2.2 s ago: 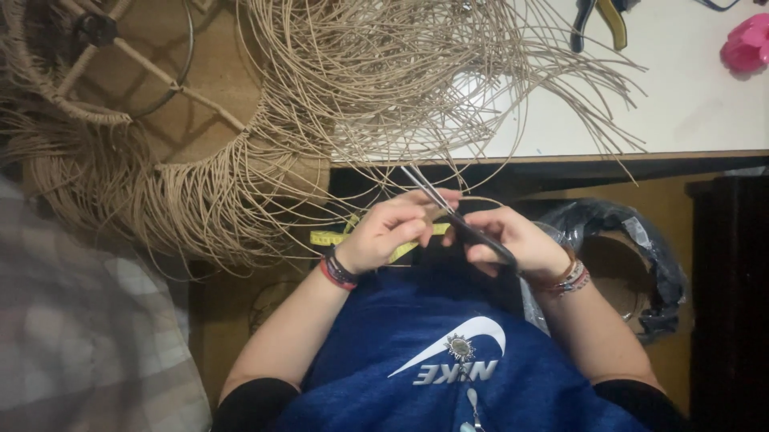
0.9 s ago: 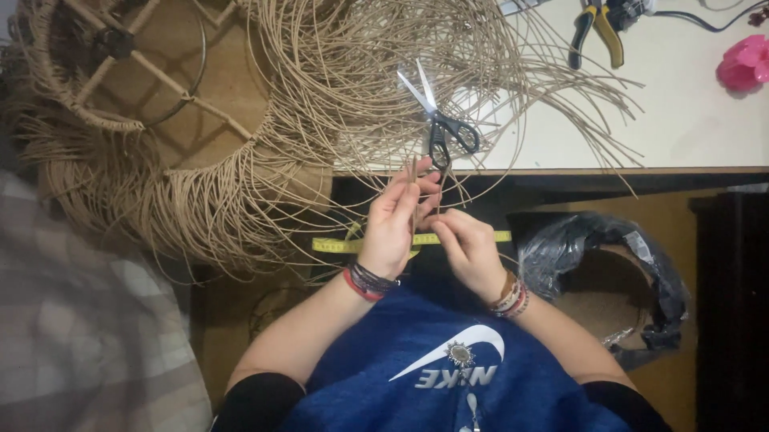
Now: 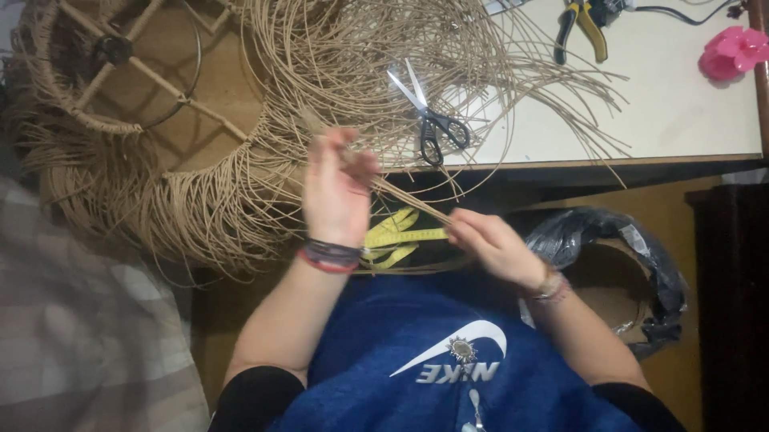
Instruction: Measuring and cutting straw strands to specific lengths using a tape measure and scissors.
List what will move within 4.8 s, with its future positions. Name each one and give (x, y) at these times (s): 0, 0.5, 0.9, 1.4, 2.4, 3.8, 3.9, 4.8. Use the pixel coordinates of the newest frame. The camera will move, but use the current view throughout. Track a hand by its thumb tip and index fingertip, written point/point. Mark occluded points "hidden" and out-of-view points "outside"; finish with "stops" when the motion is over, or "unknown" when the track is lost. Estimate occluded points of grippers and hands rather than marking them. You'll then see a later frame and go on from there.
black-handled scissors: (428, 116) (428, 116) (428, 116) (428, 116) (428, 116) (427, 111) (430, 113) (447, 218)
small bunch of straw strands: (399, 194) (407, 239) (464, 232) (442, 210) (447, 229) (396, 193) (395, 194) (428, 215)
left hand: (318, 138)/(338, 136) (278, 201)/(201, 202) (444, 241)/(441, 240) (343, 244)/(355, 201) (456, 246)/(451, 199) (390, 197)/(401, 212) (391, 197)/(402, 212) (421, 221)/(430, 223)
right hand: (454, 221)/(451, 241) (491, 236)/(501, 245) (479, 236)/(496, 243) (529, 224)/(542, 228) (454, 240)/(442, 231) (440, 152)/(450, 117) (440, 150)/(453, 121) (458, 269)/(446, 248)

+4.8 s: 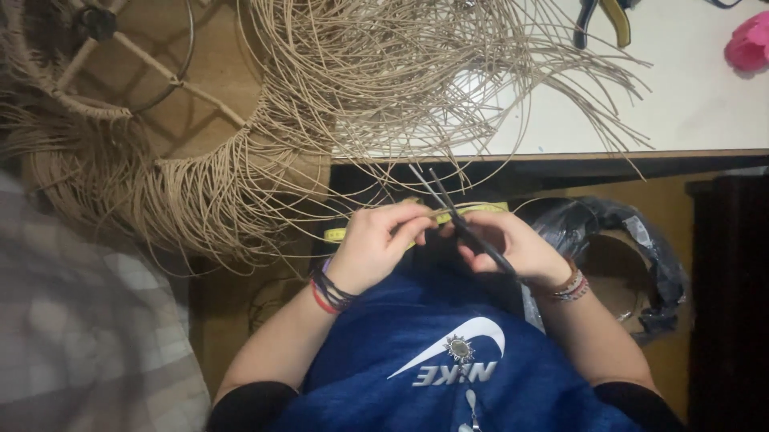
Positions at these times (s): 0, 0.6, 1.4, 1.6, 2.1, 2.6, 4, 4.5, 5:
black-handled scissors: (459, 221) (460, 218) (445, 92) stops
small bunch of straw strands: (435, 214) (439, 209) (400, 172) (392, 186) (420, 195) (402, 197) (435, 216) (468, 224) (428, 218)
left hand: (428, 220)/(437, 221) (433, 218)/(440, 234) (393, 177)/(409, 194) (396, 164)/(414, 175) (425, 174)/(443, 177) (326, 130)/(342, 125) (305, 218)/(287, 228) (445, 233)/(443, 230) (344, 232)/(346, 226)
right hand: (467, 273)/(452, 248) (466, 256)/(450, 250) (435, 170)/(424, 179) (442, 200)/(432, 210) (428, 208)/(421, 210) (445, 221)/(440, 240) (579, 237)/(595, 238) (503, 228)/(489, 216) (518, 222)/(508, 215)

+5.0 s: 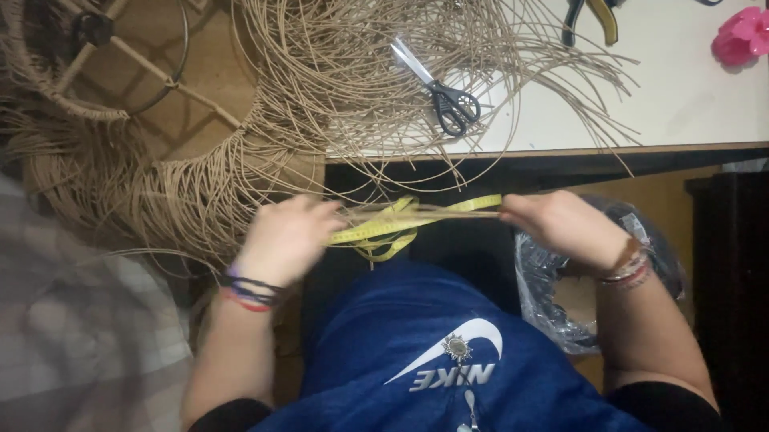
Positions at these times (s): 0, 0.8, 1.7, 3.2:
black-handled scissors: (439, 91) (439, 91) (471, 107) (480, 114)
small bunch of straw strands: (421, 215) (435, 214) (396, 184) (408, 211)
left hand: (338, 230)/(340, 224) (439, 255)/(439, 190) (390, 190)/(402, 189) (408, 212)/(434, 192)
right hand: (510, 217)/(500, 211) (450, 223)/(443, 214) (472, 145)/(478, 106) (472, 164)/(492, 115)

